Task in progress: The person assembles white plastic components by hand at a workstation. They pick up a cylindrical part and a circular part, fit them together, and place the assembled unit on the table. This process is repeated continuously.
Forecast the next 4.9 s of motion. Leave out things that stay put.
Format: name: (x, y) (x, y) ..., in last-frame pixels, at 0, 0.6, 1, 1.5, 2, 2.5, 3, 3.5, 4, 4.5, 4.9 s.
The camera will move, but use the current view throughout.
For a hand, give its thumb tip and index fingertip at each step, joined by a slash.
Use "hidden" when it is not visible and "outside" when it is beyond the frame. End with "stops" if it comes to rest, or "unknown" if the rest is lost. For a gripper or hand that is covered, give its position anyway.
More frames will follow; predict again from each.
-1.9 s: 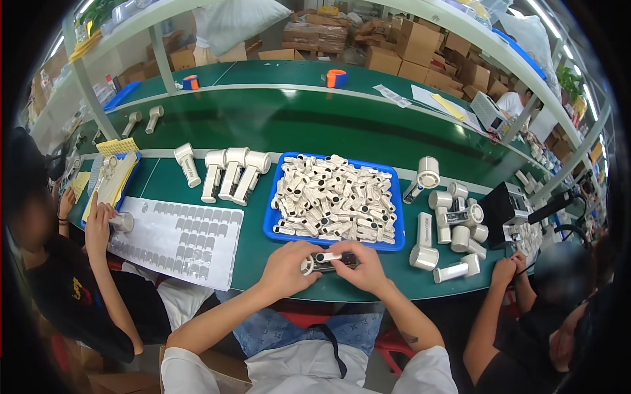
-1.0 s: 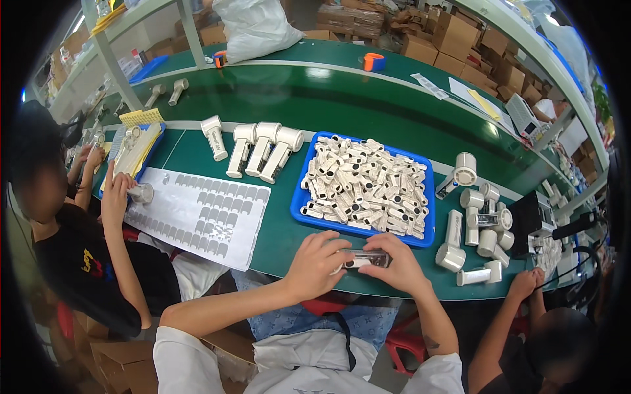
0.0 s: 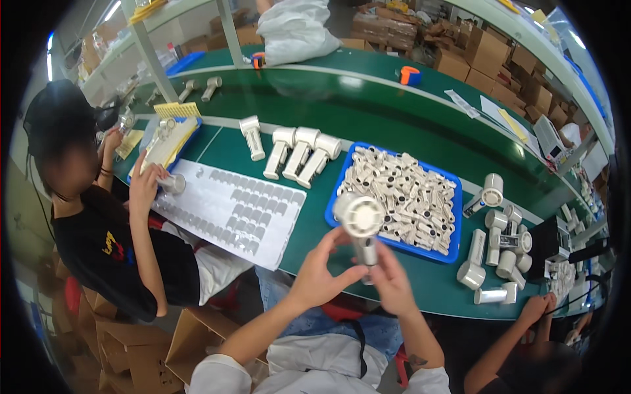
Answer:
white handheld fan body: (362, 229) (225, 131) (167, 185) stops
white handheld fan body: (473, 261) (473, 261) (442, 277) (397, 262) (398, 260) (397, 259) (396, 263) (397, 266) (399, 287) (401, 284) (346, 221)
white handle cover with black circle: hidden hidden hidden (379, 176) (407, 223) (415, 259) (404, 264) (406, 266) (407, 285) (411, 284) (349, 249)
left hand: (358, 263)/(340, 222) (230, 139)/(215, 136) (336, 187)/(337, 176) (385, 188)/(385, 176) (404, 213)/(407, 204) (390, 263)/(401, 237) (392, 270)/(400, 256) (394, 272)/(404, 256) (389, 291)/(399, 277) (397, 292)/(405, 274) (360, 242)/(350, 218)
right hand: (369, 269)/(370, 238) (471, 302)/(484, 276) (435, 292)/(447, 265) (364, 263)/(374, 239) (429, 238)/(420, 224) (412, 267)/(414, 254) (408, 271)/(409, 260) (413, 274)/(412, 261) (403, 298)/(407, 269) (403, 298)/(407, 271) (354, 278)/(360, 242)

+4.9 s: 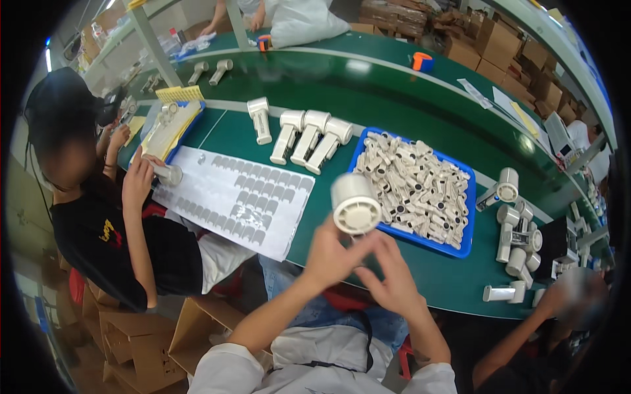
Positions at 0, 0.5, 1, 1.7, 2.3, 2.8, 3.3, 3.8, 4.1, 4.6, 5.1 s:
white handheld fan body: (357, 212) (225, 120) (166, 169) stops
white handheld fan body: (506, 293) (503, 289) (424, 268) (403, 258) (411, 256) (400, 263) (401, 278) (402, 280) (399, 235) (254, 116) (235, 117)
white handle cover with black circle: hidden hidden hidden (414, 184) (417, 247) (407, 264) (413, 275) (411, 279) (404, 260) hidden hidden
left hand: (372, 234)/(360, 208) (230, 125)/(218, 118) (381, 195)/(389, 184) (411, 194)/(419, 184) (407, 259)/(417, 240) (393, 270)/(406, 256) (391, 284)/(401, 271) (400, 288)/(409, 272) (391, 262)/(368, 205) (263, 125)/(241, 116) (241, 118)/(224, 110)
right hand: (364, 272)/(371, 234) (480, 300)/(495, 277) (433, 292)/(440, 269) (417, 284)/(415, 267) (416, 260)/(421, 244) (413, 272)/(414, 260) (407, 291)/(416, 262) (405, 293)/(411, 268) (399, 271)/(401, 241) (433, 291)/(441, 265) (504, 267)/(517, 249)

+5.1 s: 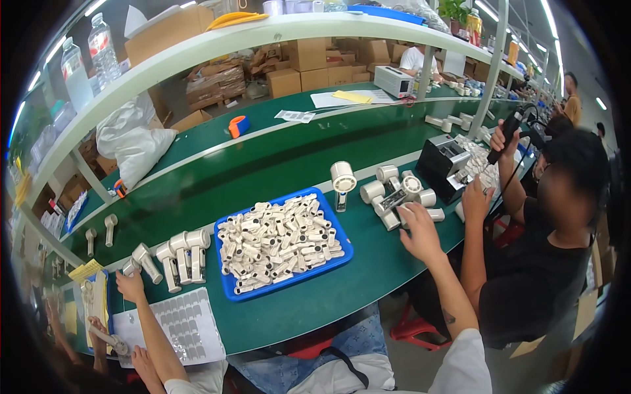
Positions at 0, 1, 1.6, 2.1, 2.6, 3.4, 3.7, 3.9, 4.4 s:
white handheld fan body: (402, 194) (325, 292) (311, 294) (312, 294) (310, 296) (324, 311) stops
white handle cover with black circle: hidden (239, 252) (319, 289) (331, 283) (326, 289) (343, 303) stops
left hand: (136, 268)/(122, 268) (250, 252)/(248, 239) (311, 299)/(308, 292) (322, 301)/(317, 281) (319, 301)/(315, 287) (332, 317)/(330, 301) stops
right hand: (405, 228)/(402, 207) (341, 282)/(346, 261) (331, 293)/(330, 272) (337, 290)/(328, 279) (335, 292)/(327, 283) (348, 312)/(330, 291) (347, 316)/(333, 295) stops

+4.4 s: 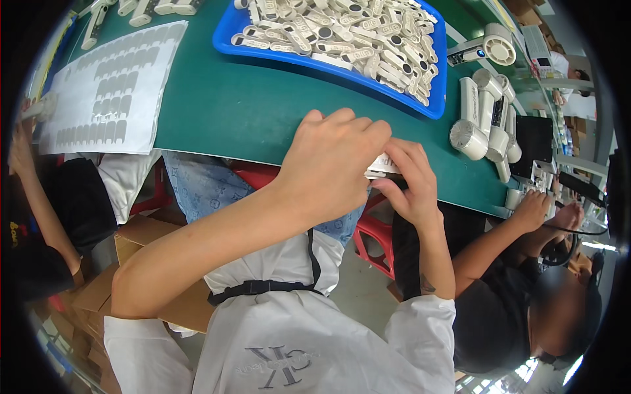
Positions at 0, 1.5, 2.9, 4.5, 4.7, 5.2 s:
white handheld fan body: (370, 164) (106, 2) hidden hidden hidden hidden
white handheld fan body: (469, 122) (469, 122) (453, 141) (377, 130) (361, 126) (319, 118)
white handle cover with black circle: (383, 164) (108, 19) hidden hidden hidden hidden
white handle cover with black circle: hidden hidden (360, 40) (413, 131) (384, 132) (340, 117)
left hand: (362, 171)/(372, 150) (123, 6)/(109, 11) (354, 47)/(367, 34) (373, 151)/(395, 110) (338, 137)/(372, 107) (311, 138)/(327, 103)
right hand: (367, 186)/(380, 143) (491, 275)/(500, 219) (435, 165)/(466, 134) (410, 150)/(418, 126) (393, 144)/(391, 120) (350, 132)/(346, 109)

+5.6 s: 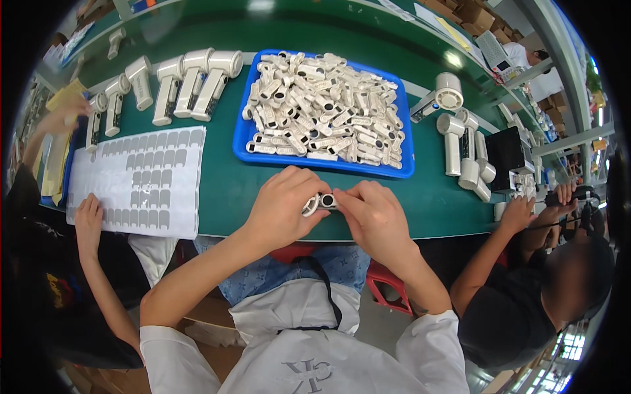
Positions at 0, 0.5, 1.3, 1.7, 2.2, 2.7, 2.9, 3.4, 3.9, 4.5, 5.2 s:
white handheld fan body: (323, 203) (330, 228) (271, 171) (99, 86) (96, 105) (92, 114) stops
white handheld fan body: hidden hidden (437, 168) (437, 168) (437, 164) (354, 190) (359, 192) (362, 200) (358, 195) (358, 195) (366, 224)
white handle cover with black circle: (334, 201) (341, 224) (283, 199) hidden hidden hidden hidden hidden hidden hidden hidden
white handle cover with black circle: hidden hidden hidden hidden hidden (265, 92) (260, 82) (371, 197) (379, 192) (367, 192) (377, 220)
left hand: (321, 214)/(324, 192) (323, 236)/(330, 222) (291, 211)/(264, 173) (104, 105)/(95, 112) (96, 110)/(87, 107) (269, 104)/(265, 87) (260, 93)/(259, 77) (362, 208)/(392, 177) (346, 213)/(359, 182) (352, 206)/(358, 189) (358, 228)/(371, 212)
right hand: (342, 207)/(338, 195) (345, 238)/(338, 202) (299, 226)/(293, 179) (395, 227)/(399, 198) (426, 199)/(442, 168) (313, 207)/(320, 171) (317, 198)/(331, 161) (387, 197)/(369, 182) (383, 200)/(382, 185) (374, 200)/(373, 195) (370, 236)/(374, 206)

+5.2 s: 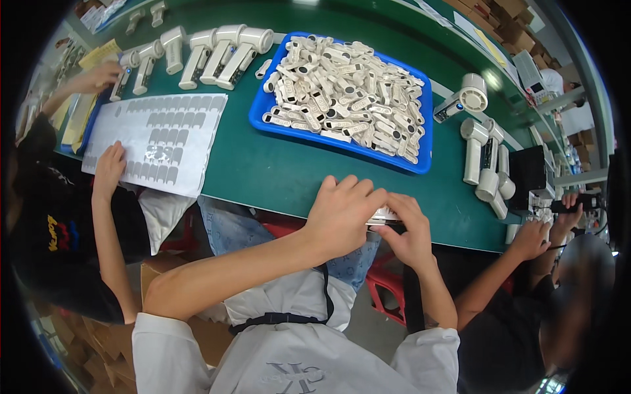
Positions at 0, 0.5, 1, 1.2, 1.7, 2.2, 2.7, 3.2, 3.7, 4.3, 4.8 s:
white handheld fan body: (371, 214) (360, 172) (135, 57) (127, 56) (137, 65) (126, 71) stops
white handheld fan body: (473, 148) (473, 148) (473, 148) (473, 148) (473, 148) (473, 148) (473, 148) (467, 142) (465, 144) (406, 193) (411, 199)
white handle cover with black circle: (384, 213) (382, 198) hidden hidden hidden hidden hidden hidden hidden hidden hidden
white handle cover with black circle: (263, 69) (263, 69) (263, 69) (263, 69) (273, 65) (335, 92) (430, 152) (494, 226) (482, 244) (458, 221) (495, 186)
left hand: (363, 217)/(378, 202) (355, 198)/(328, 127) (158, 61)/(128, 54) (142, 63)/(120, 52) (152, 50)/(134, 46) (221, 27)/(224, 5) (417, 142)/(444, 110) (455, 154)/(461, 134) (464, 185)/(464, 162) (354, 275)/(389, 240) (363, 285)/(393, 246)
right hand: (375, 229)/(383, 197) (384, 203)/(382, 174) (329, 201)/(324, 168) (350, 201)/(345, 173) (269, 83)/(273, 78) (245, 75)/(246, 69) (435, 171)/(439, 153) (490, 224)/(495, 215) (478, 244)/(483, 235) (461, 227)/(462, 202) (498, 204)/(501, 178)

